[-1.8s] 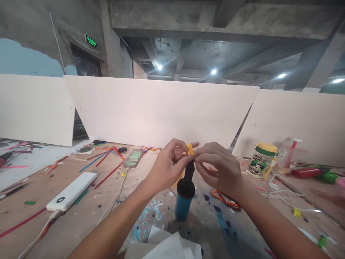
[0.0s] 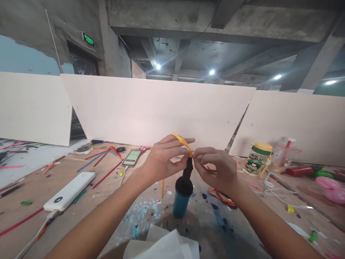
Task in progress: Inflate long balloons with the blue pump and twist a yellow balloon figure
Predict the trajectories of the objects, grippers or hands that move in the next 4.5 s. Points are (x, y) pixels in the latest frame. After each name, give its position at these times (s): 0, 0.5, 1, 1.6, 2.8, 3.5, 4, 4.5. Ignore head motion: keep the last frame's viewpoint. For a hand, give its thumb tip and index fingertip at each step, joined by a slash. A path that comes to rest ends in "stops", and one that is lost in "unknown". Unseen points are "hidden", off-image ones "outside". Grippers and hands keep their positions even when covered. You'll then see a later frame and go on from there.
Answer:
blue hand pump with black nozzle: (183, 192) (183, 192) (183, 192) (183, 192) (177, 188) (176, 188) (191, 185) (178, 212)
long yellow balloon: (181, 139) (182, 138) (184, 138) (175, 169) (192, 131) (206, 114) (161, 136) (151, 137)
left hand: (185, 155)/(192, 161) (187, 156)/(192, 160) (183, 157)/(188, 162) (188, 151)/(189, 151) (186, 145)/(189, 152) (193, 145)/(192, 153) (167, 134)/(168, 140) (158, 133)/(162, 134)
right hand: (196, 160)/(201, 165) (198, 159)/(206, 168) (199, 161)/(200, 164) (197, 160)/(197, 164) (198, 126)/(195, 125) (213, 106)/(207, 101) (181, 161)/(181, 152) unknown

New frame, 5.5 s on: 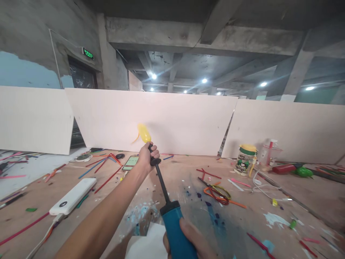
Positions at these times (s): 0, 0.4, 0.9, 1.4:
blue hand pump with black nozzle: (173, 219) (174, 214) (183, 211) (172, 226)
long yellow balloon: (143, 132) (151, 143) (155, 134) (142, 132)
left hand: (154, 143)/(152, 144) (160, 150)/(158, 152) (168, 152)/(169, 155) (157, 147)/(155, 148)
right hand: (181, 211)/(160, 223) (178, 189)/(160, 213) (180, 185)/(166, 207) (181, 190)/(164, 209)

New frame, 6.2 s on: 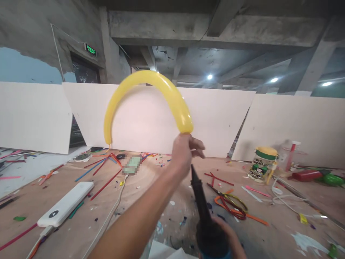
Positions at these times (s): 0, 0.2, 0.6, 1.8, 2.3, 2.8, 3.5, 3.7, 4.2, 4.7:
blue hand pump with black nozzle: hidden (205, 221) (228, 203) stops
long yellow balloon: (147, 76) (142, 82) (228, 96) (221, 103) (221, 103) (219, 104) (217, 106) (224, 116) (223, 120) (223, 122)
left hand: (192, 139)/(194, 141) (183, 147)/(184, 156) (182, 166)/(183, 169) (187, 175)/(187, 177) (188, 176)/(188, 178) (188, 176)/(187, 179) (185, 170)/(186, 174) (178, 162)/(181, 166) (180, 165)/(181, 171) (180, 166)/(182, 172)

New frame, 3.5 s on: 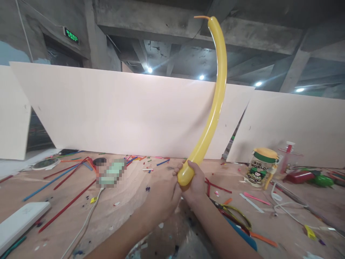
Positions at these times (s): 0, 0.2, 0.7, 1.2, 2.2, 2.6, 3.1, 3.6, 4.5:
long yellow balloon: (219, 99) (228, 112) (228, 116) (227, 120) (198, 109) (137, 89) (94, 131) (93, 146) (98, 113)
left hand: (177, 182)/(179, 186) (169, 171)/(172, 176) (171, 175)/(173, 183) (171, 176)/(173, 184) (174, 172)/(179, 170) (177, 180)/(184, 180) (173, 167)/(172, 170) (165, 161)/(167, 167) (169, 172)/(170, 177)
right hand: (188, 161)/(186, 162) (181, 160)/(176, 160) (180, 160)/(173, 163) (180, 161)/(171, 167) (179, 173)/(185, 190) (172, 183)/(184, 200) (173, 173)/(178, 188) (171, 171)/(176, 187) (173, 169)/(171, 178)

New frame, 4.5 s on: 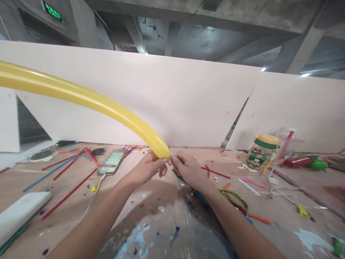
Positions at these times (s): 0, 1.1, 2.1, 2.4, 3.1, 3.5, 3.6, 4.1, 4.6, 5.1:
long yellow balloon: (86, 97) (118, 133) (163, 66) (174, 63) (119, 71) (122, 68) (124, 68) (136, 66) (128, 71) (109, 83)
left hand: (169, 160)/(169, 165) (172, 173)/(173, 174) (167, 161)/(167, 163) (166, 156)/(159, 156) (150, 146)/(146, 148) (151, 148)/(146, 153) (150, 149)/(145, 154) (158, 158)/(157, 146) (168, 166)/(171, 161) (168, 154)/(166, 153)
right hand: (173, 157)/(171, 166) (177, 175)/(182, 181) (167, 168)/(164, 171) (163, 173)/(162, 179) (153, 177)/(155, 186) (153, 178)/(156, 185) (153, 179)/(156, 186) (169, 162)/(173, 170) (172, 164)/(174, 172) (171, 158)/(169, 163)

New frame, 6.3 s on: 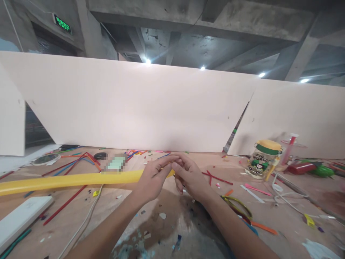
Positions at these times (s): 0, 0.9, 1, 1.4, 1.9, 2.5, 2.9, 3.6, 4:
long yellow balloon: (84, 179) (86, 205) (70, 239) (69, 244) (104, 205) (105, 218) (93, 214) (88, 221) (109, 251)
left hand: (174, 164)/(183, 161) (180, 176)/(181, 153) (180, 178)/(180, 153) (179, 179)/(180, 150) (183, 182)/(181, 151) (181, 165)/(186, 160) (178, 174)/(182, 175) (176, 176)/(188, 179) (177, 179)/(183, 181)
right hand: (172, 164)/(169, 159) (176, 159)/(171, 163) (176, 159)/(173, 165) (182, 163)/(186, 173) (184, 166)/(188, 175) (188, 167)/(187, 177) (187, 177)/(180, 183) (185, 180)/(180, 189) (181, 180)/(177, 189)

